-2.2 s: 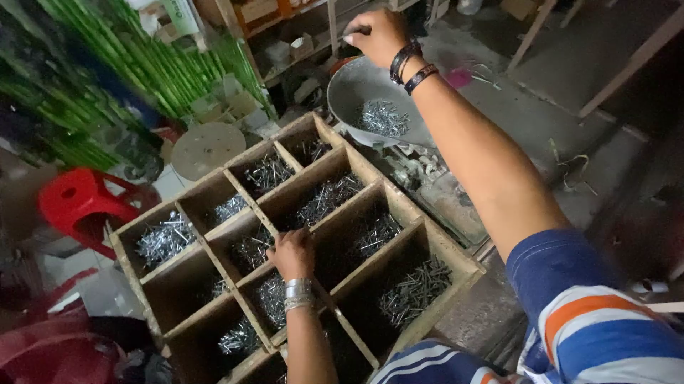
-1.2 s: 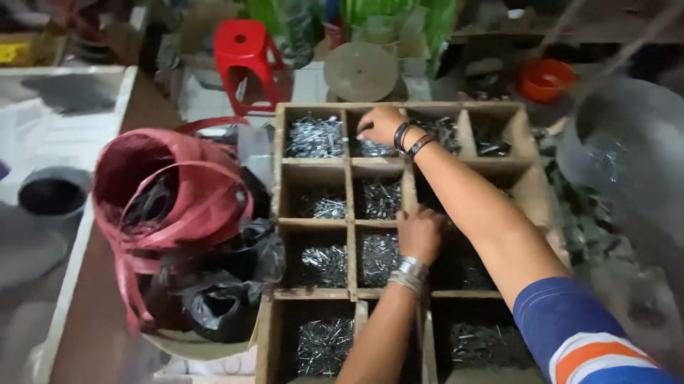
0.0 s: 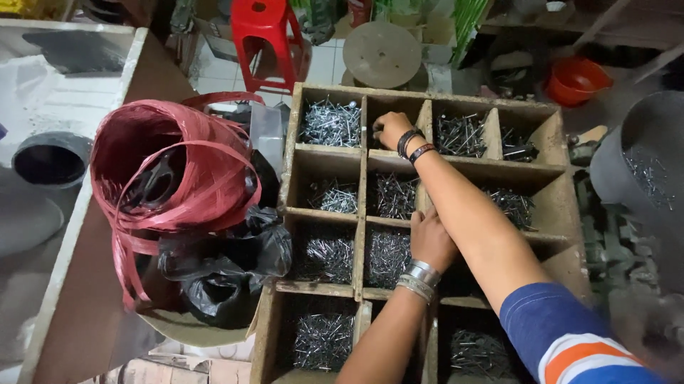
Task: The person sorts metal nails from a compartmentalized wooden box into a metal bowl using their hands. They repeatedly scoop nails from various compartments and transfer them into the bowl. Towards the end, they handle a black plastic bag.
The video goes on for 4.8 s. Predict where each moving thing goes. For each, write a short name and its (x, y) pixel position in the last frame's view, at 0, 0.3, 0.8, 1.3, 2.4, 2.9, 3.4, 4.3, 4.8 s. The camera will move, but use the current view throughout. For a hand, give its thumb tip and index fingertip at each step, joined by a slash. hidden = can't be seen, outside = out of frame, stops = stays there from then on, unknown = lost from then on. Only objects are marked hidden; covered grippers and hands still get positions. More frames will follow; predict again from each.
small bunch of silver nails: (377, 129) (384, 125) (509, 59) outside hidden hidden hidden hidden hidden
small bunch of silver nails: hidden hidden hidden hidden hidden hidden hidden (381, 134) (394, 120)
right hand: (377, 133)/(375, 127) (386, 124)/(381, 121) (500, 57)/(502, 58) outside outside (438, 120)/(435, 114) (373, 144)/(370, 135) (377, 140)/(376, 137) (390, 124)/(386, 120)

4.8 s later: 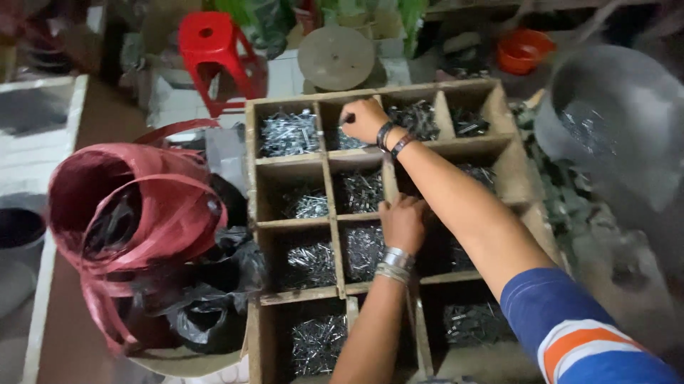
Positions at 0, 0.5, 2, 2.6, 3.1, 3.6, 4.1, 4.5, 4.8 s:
small bunch of silver nails: (346, 119) (492, 52) outside hidden hidden hidden hidden hidden hidden
right hand: (343, 124)/(339, 121) (486, 58)/(481, 60) outside (483, 61)/(486, 58) (335, 135)/(334, 130) (334, 148)/(342, 138) (339, 151)/(346, 143) (335, 142)/(342, 139) (341, 145)/(351, 141)

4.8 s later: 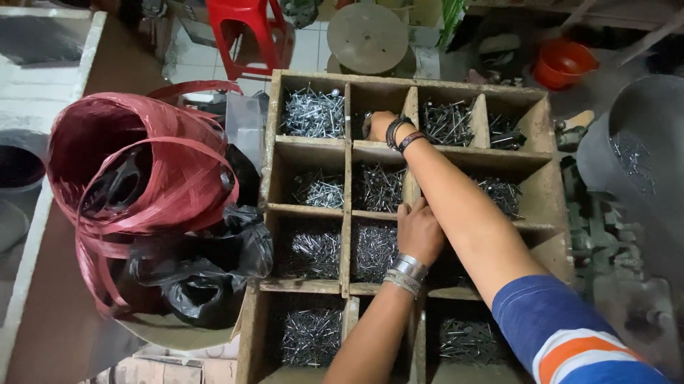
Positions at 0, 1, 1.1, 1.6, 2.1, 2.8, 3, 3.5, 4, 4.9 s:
small bunch of silver nails: (367, 124) (386, 105) (396, 102) (571, 68) outside outside outside outside hidden hidden
left hand: (441, 218)/(442, 226) (439, 220)/(448, 221) (442, 221)/(448, 226) (447, 232)/(444, 230) (442, 227)/(444, 229) (446, 229)/(447, 226) (445, 229)/(446, 222) (444, 228)/(446, 225) (446, 228)/(447, 221) (438, 224)/(447, 222)
right hand: (367, 137)/(377, 134) (383, 111)/(382, 105) (395, 105)/(394, 99) (574, 68)/(571, 60) outside outside outside outside outside (372, 111)/(373, 103)

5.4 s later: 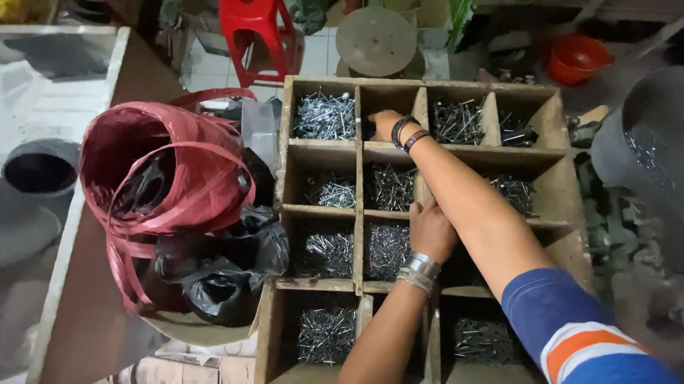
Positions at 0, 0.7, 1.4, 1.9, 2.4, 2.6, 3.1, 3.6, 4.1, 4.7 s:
small bunch of silver nails: hidden (374, 125) (401, 94) (593, 55) outside outside outside outside outside hidden
left hand: (453, 217)/(455, 216) (455, 219)/(456, 222) (456, 220)/(458, 223) (451, 223)/(463, 227) (463, 227)/(462, 217) (460, 228)/(463, 219) (464, 229)/(463, 221) (460, 229)/(464, 224) (462, 226)/(465, 221) (460, 226)/(462, 229)
right hand: (370, 138)/(375, 126) (374, 128)/(373, 122) (397, 99)/(398, 92) (582, 53)/(596, 69) outside outside outside outside outside unknown

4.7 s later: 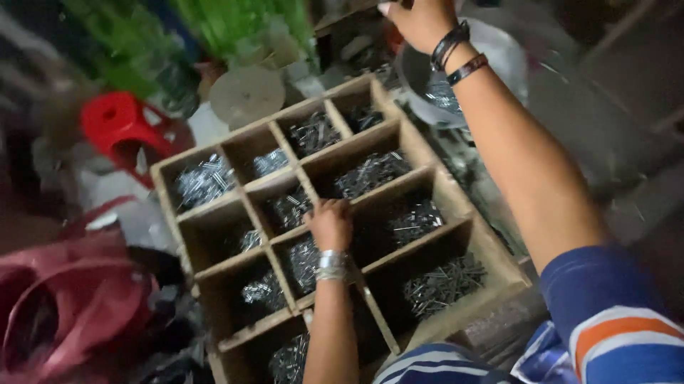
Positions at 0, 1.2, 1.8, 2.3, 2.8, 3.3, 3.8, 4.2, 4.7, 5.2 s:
small bunch of silver nails: hidden hidden hidden (260, 166) (253, 158) (251, 145) (264, 69) outside outside outside

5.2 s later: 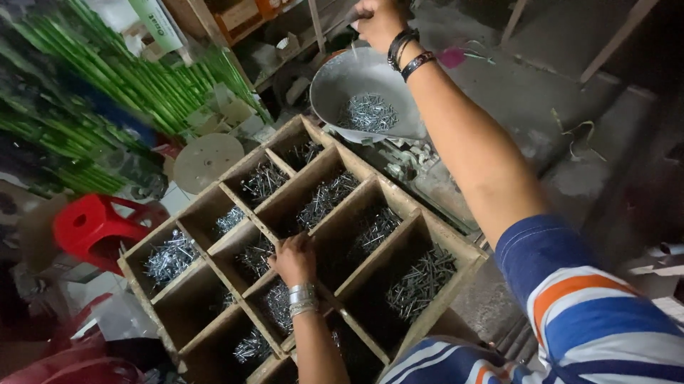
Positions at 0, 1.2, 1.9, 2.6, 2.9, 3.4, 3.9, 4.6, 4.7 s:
small bunch of silver nails: hidden hidden hidden (220, 225) (222, 225) (212, 217) (203, 181) (327, 37) (335, 31)
right hand: (353, 21)/(351, 19) (194, 193)/(192, 190) (230, 231)/(232, 219) (227, 231)/(226, 225) (227, 231)/(225, 226) (212, 216)/(208, 215) (199, 180)/(200, 171) (320, 35)/(321, 37) (328, 32)/(330, 31)

